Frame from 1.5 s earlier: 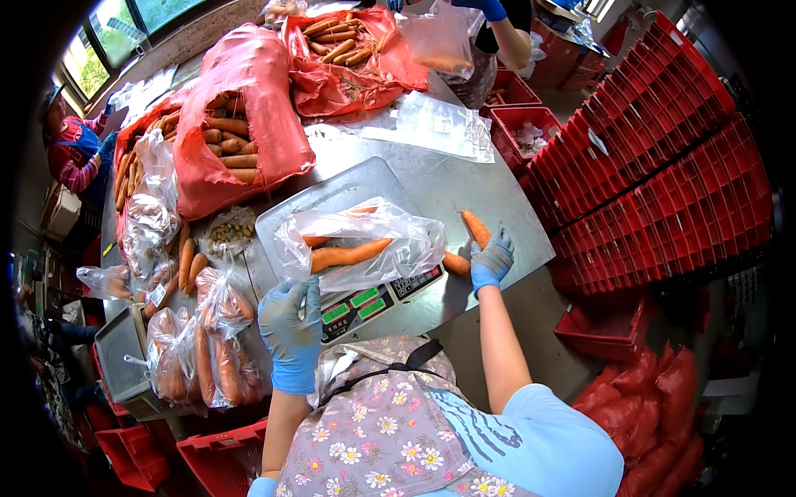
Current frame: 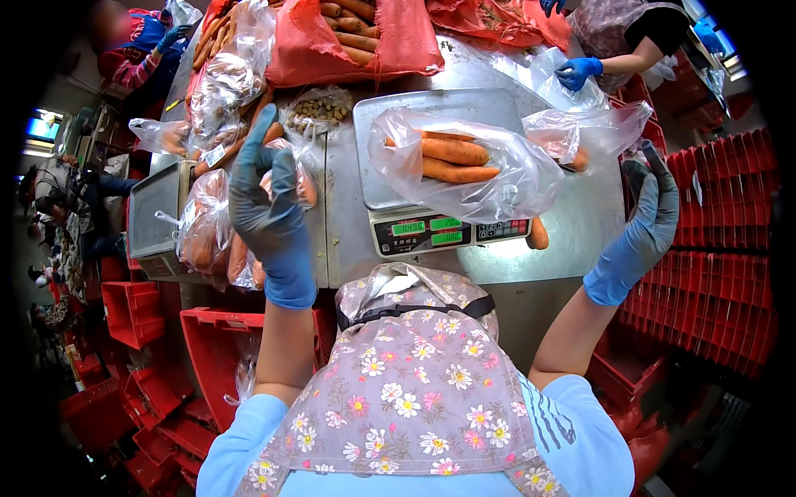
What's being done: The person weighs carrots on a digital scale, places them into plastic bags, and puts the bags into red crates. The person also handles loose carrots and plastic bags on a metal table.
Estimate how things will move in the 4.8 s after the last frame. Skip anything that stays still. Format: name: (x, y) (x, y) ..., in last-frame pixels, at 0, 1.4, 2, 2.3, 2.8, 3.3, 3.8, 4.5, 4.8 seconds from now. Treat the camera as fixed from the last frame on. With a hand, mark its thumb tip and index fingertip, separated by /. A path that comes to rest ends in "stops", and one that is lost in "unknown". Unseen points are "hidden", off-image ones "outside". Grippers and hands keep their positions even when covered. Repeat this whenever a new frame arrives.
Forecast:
clear plastic bag of carrots: (458, 164) (435, 173) (424, 170) (421, 186) (394, 227) (307, 207) (313, 197) (312, 206) (308, 208)
left hand: (293, 155)/(270, 125) (394, 213)/(385, 198) (399, 204)/(411, 191) (415, 209)/(411, 195) (398, 201)/(391, 183) (317, 227)/(295, 212) (320, 228)/(305, 209) (316, 223)/(299, 205) (313, 226)/(298, 206)
right hand: (649, 177)/(645, 159) (459, 164)/(453, 122) (440, 129)/(439, 95) (456, 165)/(439, 131) (376, 227)/(360, 203) (495, 149)/(493, 128) (454, 155)/(452, 137) (411, 173)/(410, 159) (406, 177)/(404, 164)

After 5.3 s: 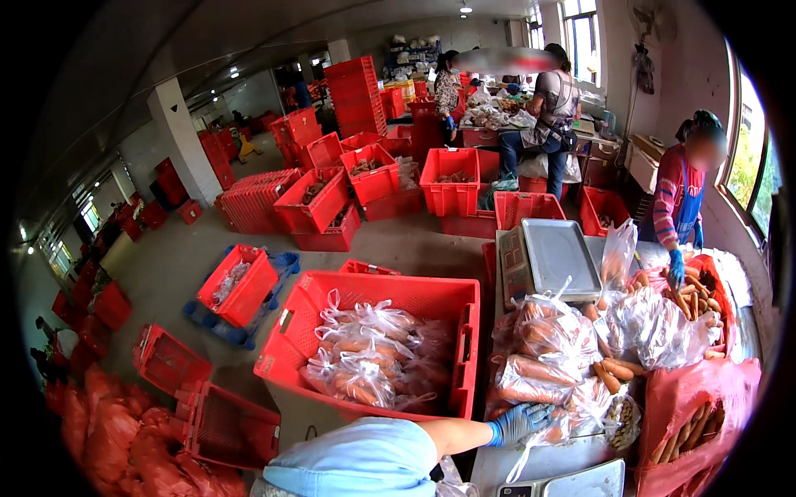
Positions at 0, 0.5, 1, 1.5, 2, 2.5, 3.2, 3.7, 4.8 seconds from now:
left hand: (534, 430)/(554, 414) (538, 427)/(556, 415) (551, 430)/(563, 418) (527, 423)/(546, 409) (520, 428)/(547, 409) stops

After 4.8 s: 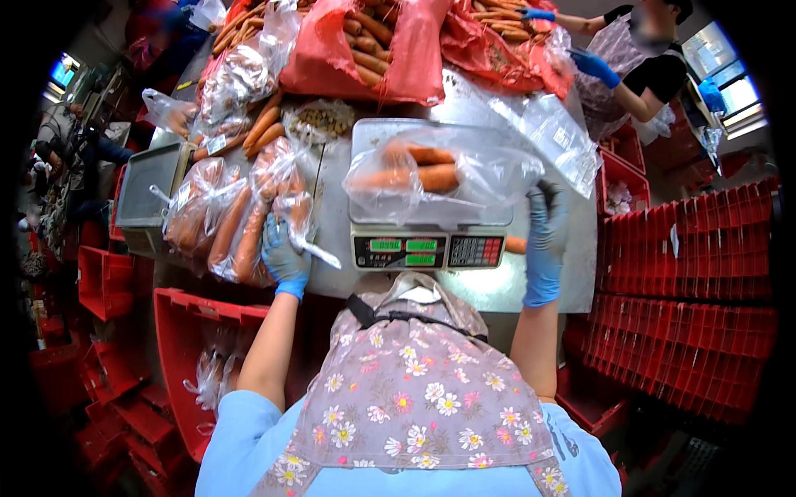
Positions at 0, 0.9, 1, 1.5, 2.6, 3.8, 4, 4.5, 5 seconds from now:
clear plastic bag of carrots: (429, 174) (429, 186) (427, 182) (432, 187) (410, 185) (417, 180) (418, 180) (421, 183) (414, 183)
left hand: (305, 244)/(283, 220) (375, 183)/(371, 180) (377, 175)/(374, 171) (421, 186)/(408, 172) (383, 73)/(384, 54) (360, 68)/(350, 58) (346, 72)/(337, 58) (346, 89)/(334, 60) (351, 67)/(335, 56)
right hand: (528, 189)/(533, 178) (520, 175)/(507, 169) (519, 173)/(508, 162) (513, 157)/(505, 140) (510, 164)/(505, 151) (514, 168)/(508, 156) (523, 171)/(518, 156) (518, 188)/(512, 175) (497, 182)/(489, 171)

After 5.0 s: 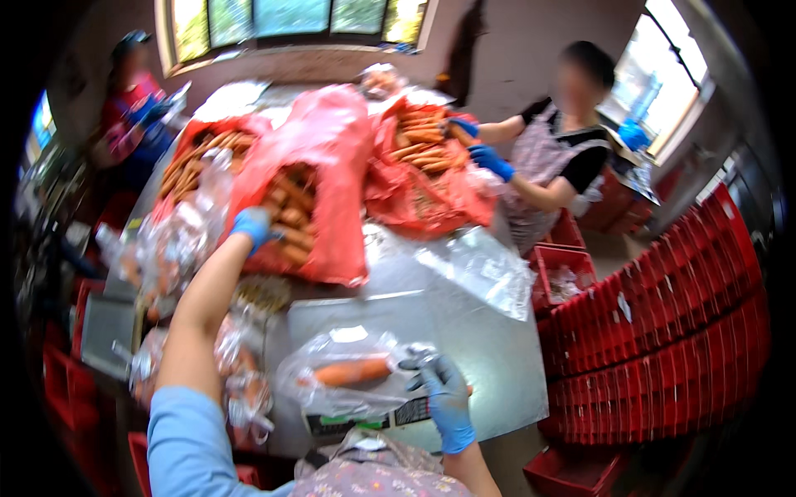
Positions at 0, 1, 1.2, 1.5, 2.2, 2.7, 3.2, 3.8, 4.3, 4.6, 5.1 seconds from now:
clear plastic bag of carrots: (350, 370) (349, 370) (348, 371) (348, 371) (338, 391) (338, 391) (338, 391) (339, 360) (333, 396) (333, 396) (342, 372)
large thick carrot: hidden (304, 203) (299, 206) (272, 216) (365, 379) (392, 374) (379, 391) (353, 348) (334, 381) (334, 381) hidden
left hand: (282, 236)/(268, 223) (293, 188)/(295, 188) (291, 202)/(285, 194) (261, 230)/(247, 233) (319, 403)/(325, 398) (301, 377)/(298, 383) (269, 365)/(266, 356) (276, 366)/(275, 352) (217, 370)/(208, 348) (302, 392)/(289, 377) (285, 370)/(289, 367)
right hand: (423, 365)/(415, 354) (430, 353)/(425, 342) (429, 354)/(423, 344) (427, 350)/(419, 342) (382, 376)/(390, 332) (382, 399)/(406, 357) (371, 395)/(396, 353) (344, 360)/(337, 351) (468, 338)/(453, 321) (400, 352)/(418, 312) (440, 341)/(420, 294)

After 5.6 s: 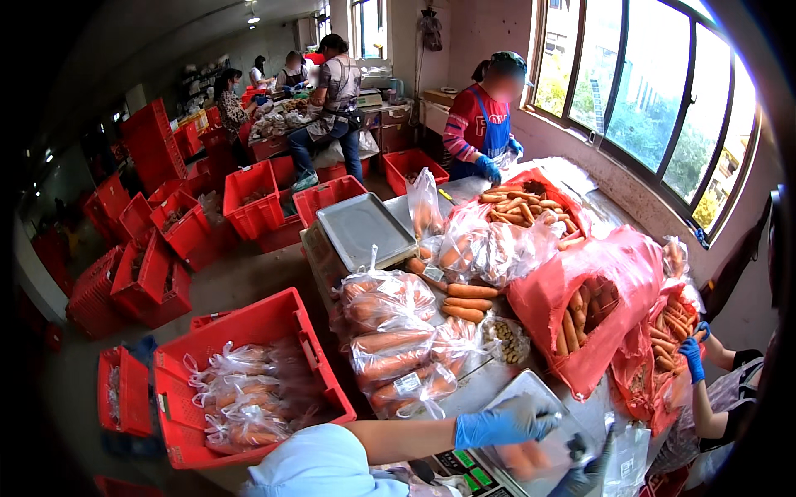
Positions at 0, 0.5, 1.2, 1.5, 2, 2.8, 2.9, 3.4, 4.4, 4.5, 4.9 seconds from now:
clear plastic bag of carrots: (413, 390) (413, 390) (413, 390) (413, 390) (413, 390) (413, 390) (413, 390) (413, 390) (413, 390) (413, 390) (429, 402)
clear plastic bag of carrots: (529, 454) (511, 461) (526, 445) (514, 449) (509, 456) (501, 429) (540, 430) (507, 468) (525, 450) (513, 467) (520, 464)
tied clear bag of carrots: (455, 344) (455, 344) (455, 344) (455, 344) (455, 344) (455, 344) (455, 344) (459, 338) (506, 438) (504, 450) (507, 443)
left hand: (557, 420)/(550, 423) (508, 449)/(514, 440) (518, 452)/(531, 445) (492, 454)/(509, 453) (510, 435)/(518, 427) (504, 428)/(509, 400) (513, 444)/(526, 409) (477, 346)/(476, 331) (508, 481)/(525, 475) (494, 459)/(506, 444) (414, 403)/(414, 398)
right hand: (582, 452)/(612, 429) (538, 465)/(550, 447) (538, 445)/(566, 424) (547, 472)/(558, 459) (532, 462)/(548, 442) (513, 453)/(509, 434) (535, 449)/(524, 435) (546, 462)/(541, 456) (525, 449)/(523, 440) (541, 449)/(538, 441) (545, 448)/(546, 444)

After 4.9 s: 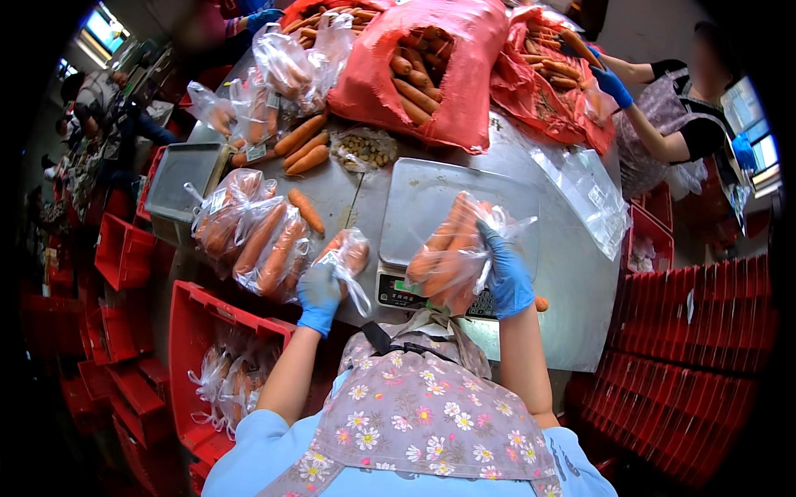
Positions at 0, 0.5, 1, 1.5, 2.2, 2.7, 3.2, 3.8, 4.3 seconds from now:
clear plastic bag of carrots: (340, 263) (410, 214) (429, 224) (431, 223) (428, 223) (432, 218) (426, 208) (249, 342) (243, 364)
clear plastic bag of carrots: (469, 258) (463, 260) (455, 279) (454, 279) (453, 278) (459, 274) (452, 263) (295, 382) (279, 383)
tied clear bag of carrots: (438, 246) (438, 259) (431, 273) (430, 275) (427, 272) (434, 267) (426, 256) (278, 382) hidden
bunch of tied carrot bags: (243, 224) (243, 224) (240, 223) (253, 222) (259, 226) (246, 235) (241, 403) (207, 386) (218, 337)
left hand: (333, 274)/(329, 271) (431, 246)/(432, 232) (261, 209)/(250, 192) (238, 211)/(236, 205) (258, 222)/(239, 218) (210, 250)/(198, 237) (211, 425)/(208, 425) (187, 402)/(185, 402) (198, 345)/(195, 341)
right hand: (479, 227)/(480, 219) (472, 222)/(465, 217) (460, 238)/(468, 224) (464, 235)/(467, 226) (463, 233)/(468, 218) (466, 227)/(472, 212) (463, 211)/(464, 206) (278, 334)/(276, 322) (253, 367)/(255, 363)

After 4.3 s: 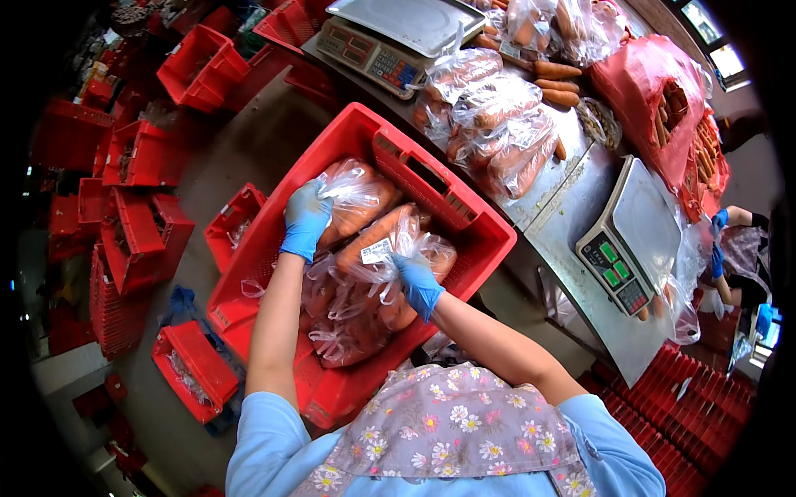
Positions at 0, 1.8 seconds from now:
tied clear bag of carrots: (521, 157) (562, 201)
left hand: (326, 196)/(322, 189) (542, 227)/(544, 201)
right hand: (390, 253)/(388, 248) (544, 219)/(554, 218)

